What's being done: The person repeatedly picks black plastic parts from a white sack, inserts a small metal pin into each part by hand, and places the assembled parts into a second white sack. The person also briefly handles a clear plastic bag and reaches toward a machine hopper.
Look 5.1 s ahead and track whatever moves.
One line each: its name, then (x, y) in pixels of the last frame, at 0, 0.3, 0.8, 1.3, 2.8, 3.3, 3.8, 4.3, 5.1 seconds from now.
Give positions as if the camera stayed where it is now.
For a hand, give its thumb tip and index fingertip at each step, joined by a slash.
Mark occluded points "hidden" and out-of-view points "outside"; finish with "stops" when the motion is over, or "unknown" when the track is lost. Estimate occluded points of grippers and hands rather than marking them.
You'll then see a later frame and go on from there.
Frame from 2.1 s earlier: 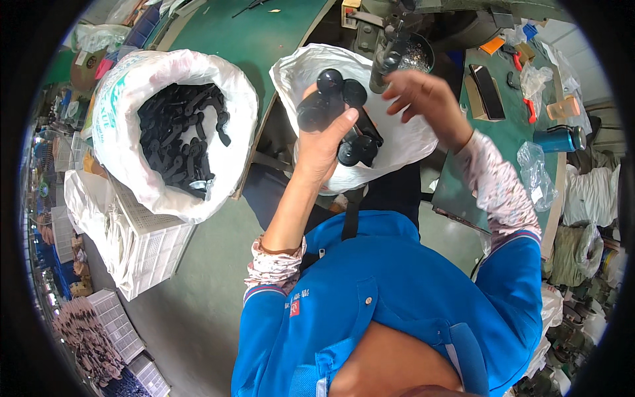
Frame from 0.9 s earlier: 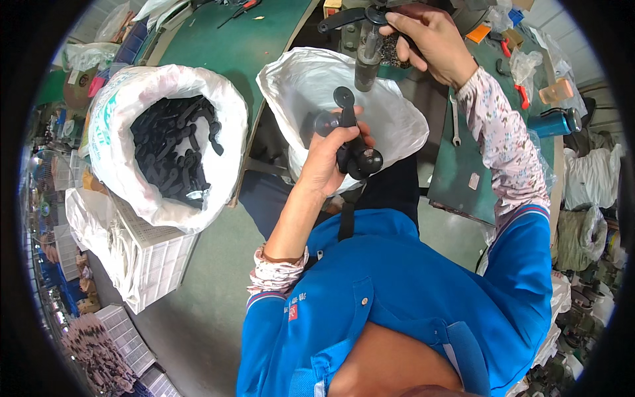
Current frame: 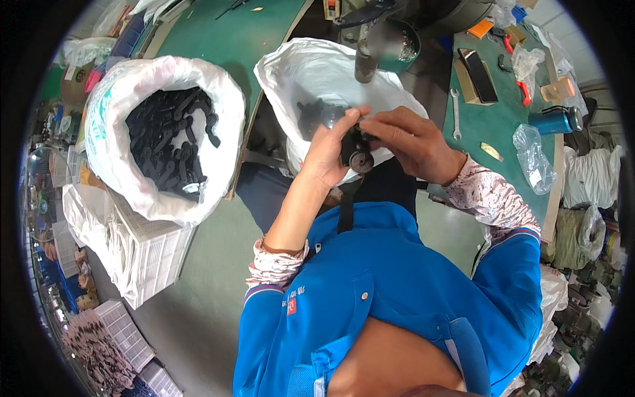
bunch of black plastic parts: (355, 149) (350, 134) (339, 121) (345, 130) hidden hidden hidden hidden hidden
black plastic arm with round head: (365, 134) (407, 37) (354, 24) hidden hidden hidden hidden hidden hidden
black plastic arm with round head: hidden hidden hidden (357, 113) (364, 136) (350, 163) (341, 163) (346, 160) (348, 161)
left hand: (353, 110)/(363, 109) (342, 124)/(346, 104) (333, 109)/(327, 90) (374, 127)/(365, 123) (227, 134)/(202, 106) (191, 200)/(176, 150) (194, 198)/(179, 155) (194, 193)/(183, 158) (198, 153)/(182, 139)
right hand: (391, 139)/(367, 120) (409, 35)/(396, 14) (388, 94)/(377, 73) (401, 99)/(382, 84) (380, 155)/(378, 152) (366, 181)/(364, 179) (360, 182)/(358, 181) (363, 179)/(362, 181) (365, 180)/(363, 178)

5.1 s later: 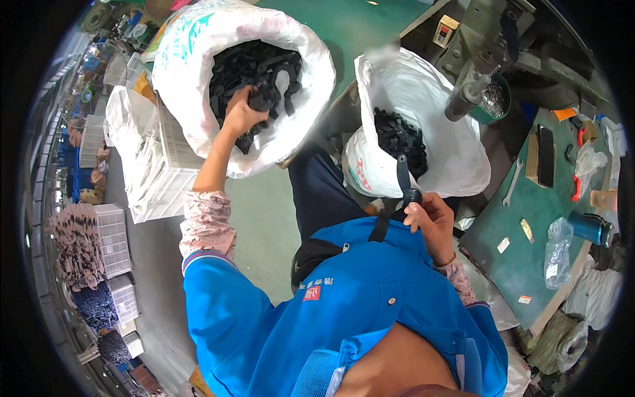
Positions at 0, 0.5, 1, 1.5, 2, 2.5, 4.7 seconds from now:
bunch of black plastic parts: (261, 98) (277, 77) (275, 78) (251, 98) (251, 92) (273, 100) (438, 223)
black plastic arm with round head: (406, 183) (396, 191) (398, 198) (398, 192) (414, 200) (411, 195) hidden
left hand: (266, 112)/(255, 93) (279, 90)/(263, 77) (272, 100)/(262, 82) (244, 84)/(246, 81) (238, 78)/(245, 74) (261, 91)/(262, 83) (427, 251)/(457, 235)
right hand: (414, 206)/(412, 204) (405, 211)/(409, 204) (403, 214)/(408, 207) (405, 211)/(410, 200) (415, 200)/(413, 190) (412, 195)/(408, 182) (462, 147)/(435, 132)

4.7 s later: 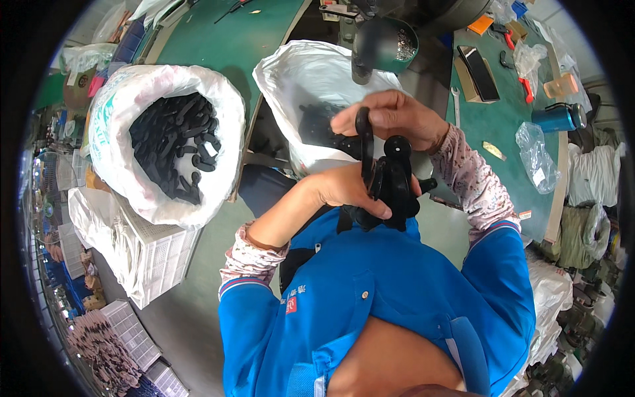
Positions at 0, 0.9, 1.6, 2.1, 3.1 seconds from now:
bunch of black plastic parts: (390, 187) (346, 140) (340, 120) (335, 121) (330, 110)
black plastic arm with round head: (365, 141) (395, 52) (343, 14) hidden hidden
black plastic arm with round head: hidden hidden hidden (399, 87) (387, 35)
left hand: (390, 219)/(415, 189) (348, 144)/(364, 111) (345, 116)/(341, 88) (350, 128)/(339, 92) (327, 101)/(324, 80)
right hand: (375, 104)/(345, 104) (393, 47)/(379, 28) (387, 105)/(363, 86) (397, 70)/(385, 58) (380, 17)/(370, 11)

